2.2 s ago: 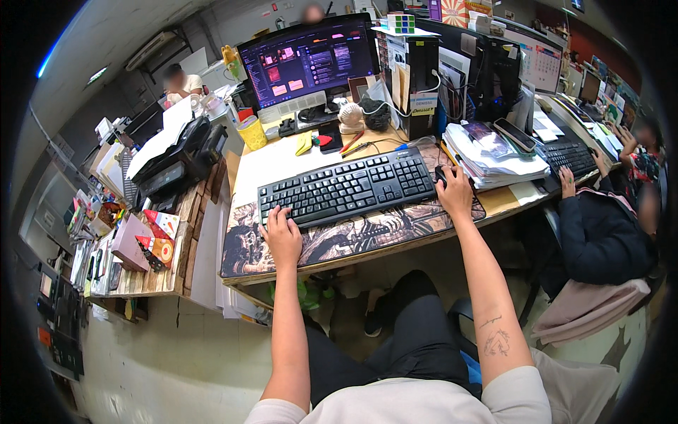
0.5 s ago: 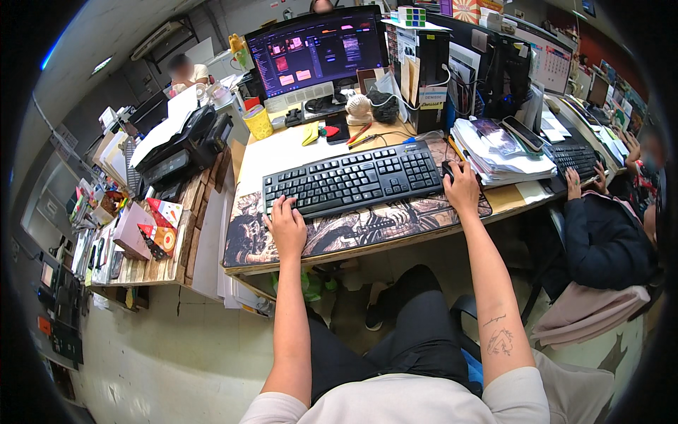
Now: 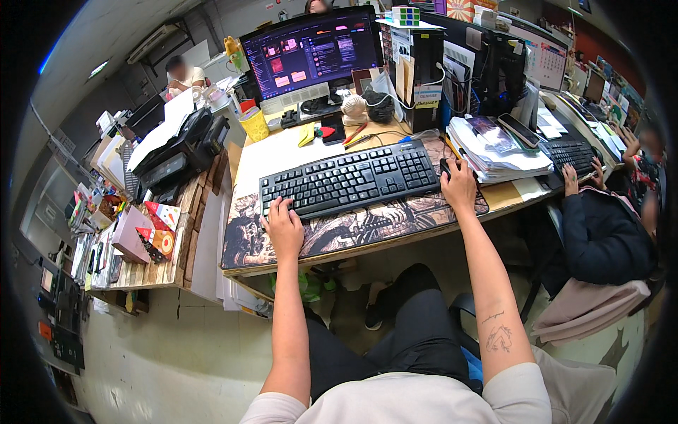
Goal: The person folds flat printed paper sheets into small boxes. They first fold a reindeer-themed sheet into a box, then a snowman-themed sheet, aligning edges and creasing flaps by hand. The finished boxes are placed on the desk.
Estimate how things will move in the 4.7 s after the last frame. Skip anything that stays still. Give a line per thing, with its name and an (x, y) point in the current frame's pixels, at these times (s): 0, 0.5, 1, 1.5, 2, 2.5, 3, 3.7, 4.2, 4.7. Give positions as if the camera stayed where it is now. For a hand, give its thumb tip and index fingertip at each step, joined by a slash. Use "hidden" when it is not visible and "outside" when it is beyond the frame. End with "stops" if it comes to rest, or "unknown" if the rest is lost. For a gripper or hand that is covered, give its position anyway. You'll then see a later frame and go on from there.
left hand: (290, 212)/(289, 203) (291, 212)/(289, 202) (291, 213)/(289, 203) (291, 212)/(290, 202) (291, 212)/(290, 202) (291, 212)/(290, 202) (321, 204)/(322, 194) (387, 186)/(388, 177) stops

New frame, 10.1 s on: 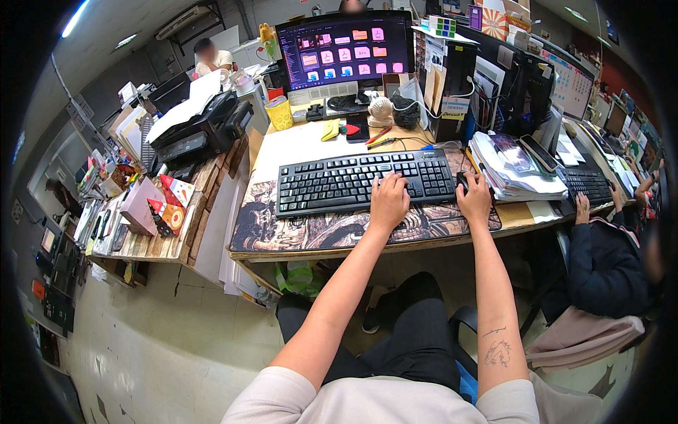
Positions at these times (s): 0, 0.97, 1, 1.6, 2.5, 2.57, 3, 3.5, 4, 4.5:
black computer mouse: (463, 181) (466, 185) (466, 185) (471, 189) stops
left hand: (404, 191)/(405, 183) (377, 278)/(377, 267) (368, 292)/(367, 282) (379, 365)/(373, 368) (389, 304)/(380, 298) (393, 306)/(389, 304) (406, 214)/(405, 200) (404, 223)/(408, 198) (307, 215)/(309, 206) (307, 210)/(308, 199)
right hand: (461, 186)/(467, 174) (465, 190)/(469, 173) (465, 190)/(469, 174) (472, 199)/(475, 181) stops

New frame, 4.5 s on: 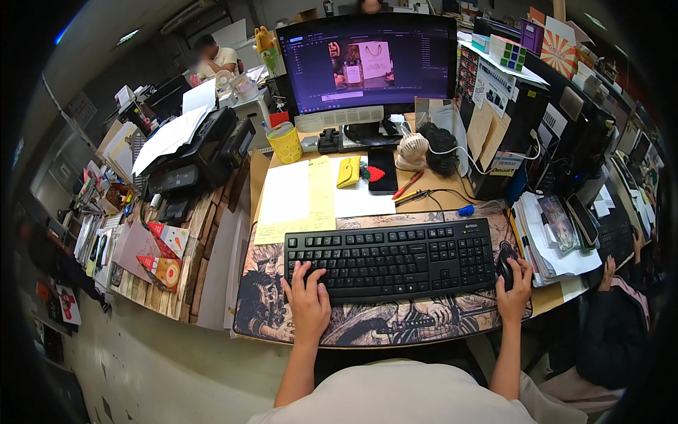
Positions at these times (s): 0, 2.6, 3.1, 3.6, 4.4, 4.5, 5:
stack of printed box template sheets: hidden hidden (115, 400) (115, 400) (115, 400) (115, 400) (195, 270)

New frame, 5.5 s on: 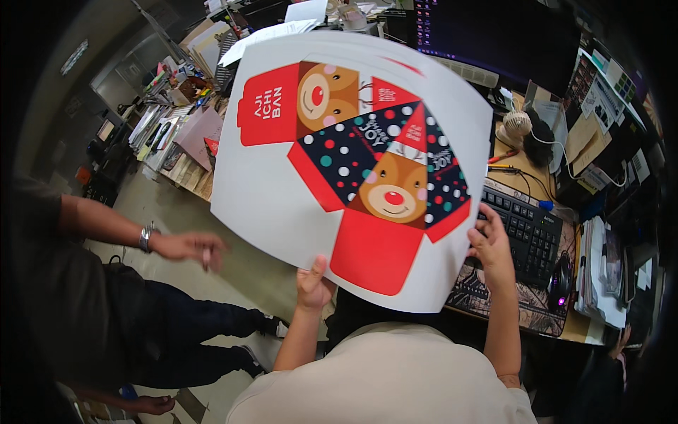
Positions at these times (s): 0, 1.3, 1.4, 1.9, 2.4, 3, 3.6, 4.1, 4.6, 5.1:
stack of printed box template sheets: (350, 170) (441, 239) (439, 238) (436, 245) stops
reindeer pyramid paper box: (213, 152) (213, 152) (213, 152) (225, 158) (370, 260) (525, 260) (504, 241) (495, 231) (491, 230) (495, 234)
left hand: (320, 260)/(323, 236) (330, 228)/(310, 209) (323, 229)/(310, 210) (226, 163)/(194, 153) (314, 252)/(331, 225) (421, 254)/(427, 229) (401, 254)/(396, 229) (464, 280)/(464, 263) (462, 276)/(462, 263) (434, 266)/(434, 260)
right hand: (467, 230)/(479, 207) (538, 280)/(551, 267) (540, 278)/(555, 265) (548, 274)/(560, 260) (495, 304)/(512, 268) (555, 292)/(537, 261) (543, 262)/(527, 243) (539, 257)/(526, 235) stops

